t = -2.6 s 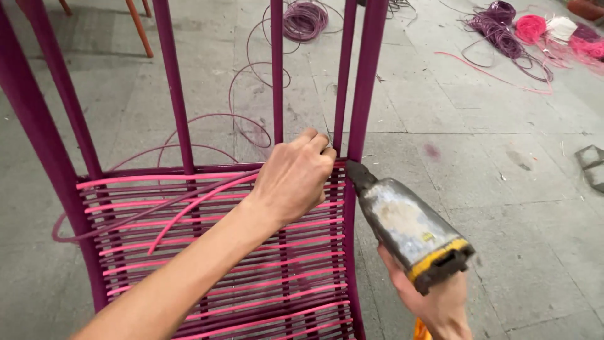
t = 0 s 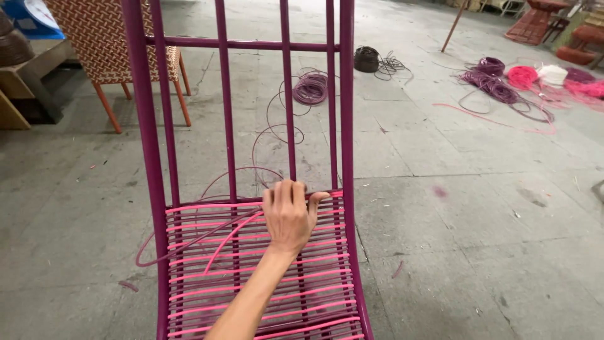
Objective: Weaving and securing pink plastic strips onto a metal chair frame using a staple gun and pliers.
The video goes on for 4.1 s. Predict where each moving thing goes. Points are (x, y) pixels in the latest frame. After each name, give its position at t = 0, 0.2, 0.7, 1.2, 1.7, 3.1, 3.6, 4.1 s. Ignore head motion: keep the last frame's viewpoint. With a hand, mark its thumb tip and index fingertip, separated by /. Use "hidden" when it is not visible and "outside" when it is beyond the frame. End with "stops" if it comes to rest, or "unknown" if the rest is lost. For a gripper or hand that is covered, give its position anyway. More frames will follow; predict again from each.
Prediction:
pink plastic strip: (250, 220) (247, 214) (249, 218) (231, 209) (229, 208) (212, 209) (208, 214) (206, 215)
long purple plastic cord: (179, 249) (172, 249) (183, 244) (177, 216) (168, 226) (174, 211) (163, 218) (152, 220)
left hand: (326, 189)/(303, 190) (313, 195)/(304, 189) (284, 207)/(289, 193) (280, 204)/(291, 192) (276, 208)/(294, 197) (278, 191)/(278, 189) (274, 193)/(272, 191) (269, 198)/(265, 195)

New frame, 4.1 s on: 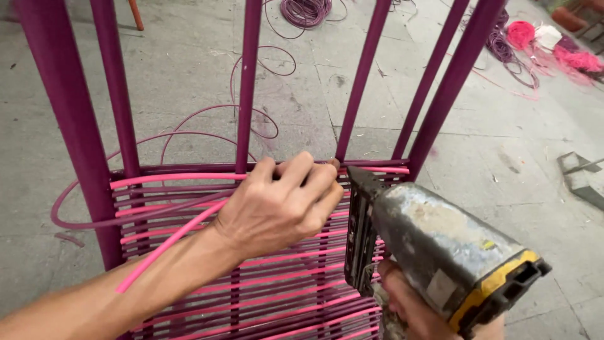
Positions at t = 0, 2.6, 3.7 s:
pink plastic strip: (212, 211) (144, 250) (117, 231)
long purple plastic cord: (109, 223) (96, 241) (83, 202)
left hand: (321, 188)/(314, 183) (251, 198)/(240, 186) (221, 185)/(255, 161)

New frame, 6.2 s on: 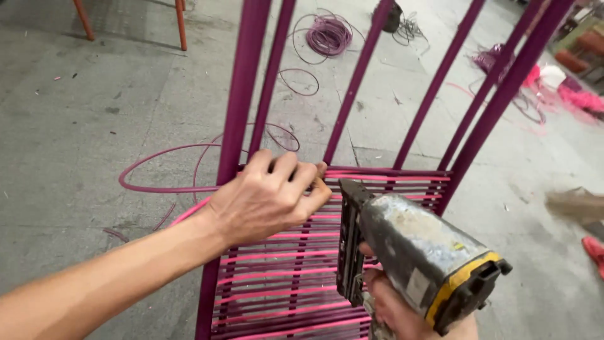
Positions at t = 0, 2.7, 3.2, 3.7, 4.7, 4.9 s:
blue and orange pliers: hidden outside outside (433, 281) (401, 248) (357, 247)
pink plastic strip: (203, 204) (251, 220) (250, 224) (233, 243) (324, 162) (346, 156)
long purple plastic cord: (151, 189) (216, 210) (208, 217) (190, 232) (184, 233) (208, 258)
left hand: (307, 190)/(308, 177) (315, 184)/(328, 171) (326, 182)/(322, 179) (303, 210)/(316, 184) (313, 179)/(305, 185) (325, 184)/(319, 196)

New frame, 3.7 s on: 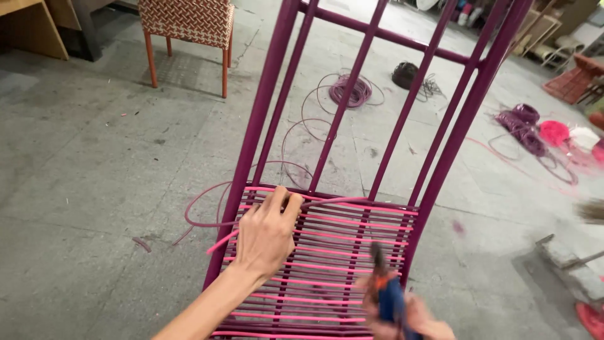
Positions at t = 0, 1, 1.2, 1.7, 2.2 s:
blue and orange pliers: (387, 288) (361, 257) (325, 253) (345, 240) (336, 244)
pink plastic strip: (231, 236) (303, 184) (319, 181) (332, 167) (337, 176)
long purple plastic cord: (203, 224) (198, 225) (212, 242) (246, 235) (238, 240)
left hand: (285, 219)/(295, 200) (294, 196)/(289, 200) (302, 199)/(298, 209) (318, 192)/(308, 214) (335, 207)/(325, 204)
right hand: (411, 294)/(365, 289) (376, 266)/(360, 268) (339, 258)/(308, 253) (362, 246)/(326, 223) (342, 242)/(320, 245)

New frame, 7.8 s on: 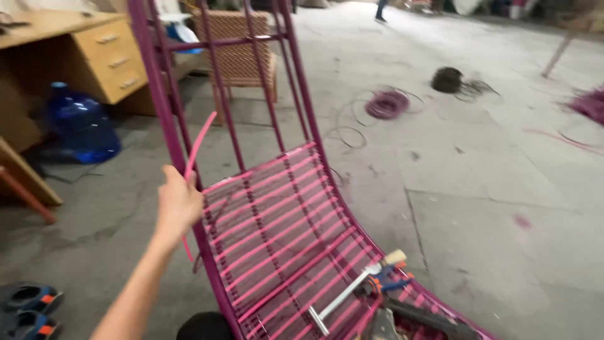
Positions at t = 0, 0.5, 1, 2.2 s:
pink plastic strip: (192, 165) (237, 202) (250, 206) (229, 161)
left hand: (189, 172)/(172, 176) (236, 209)/(222, 203) (232, 195)/(225, 181) (214, 184)/(222, 163)

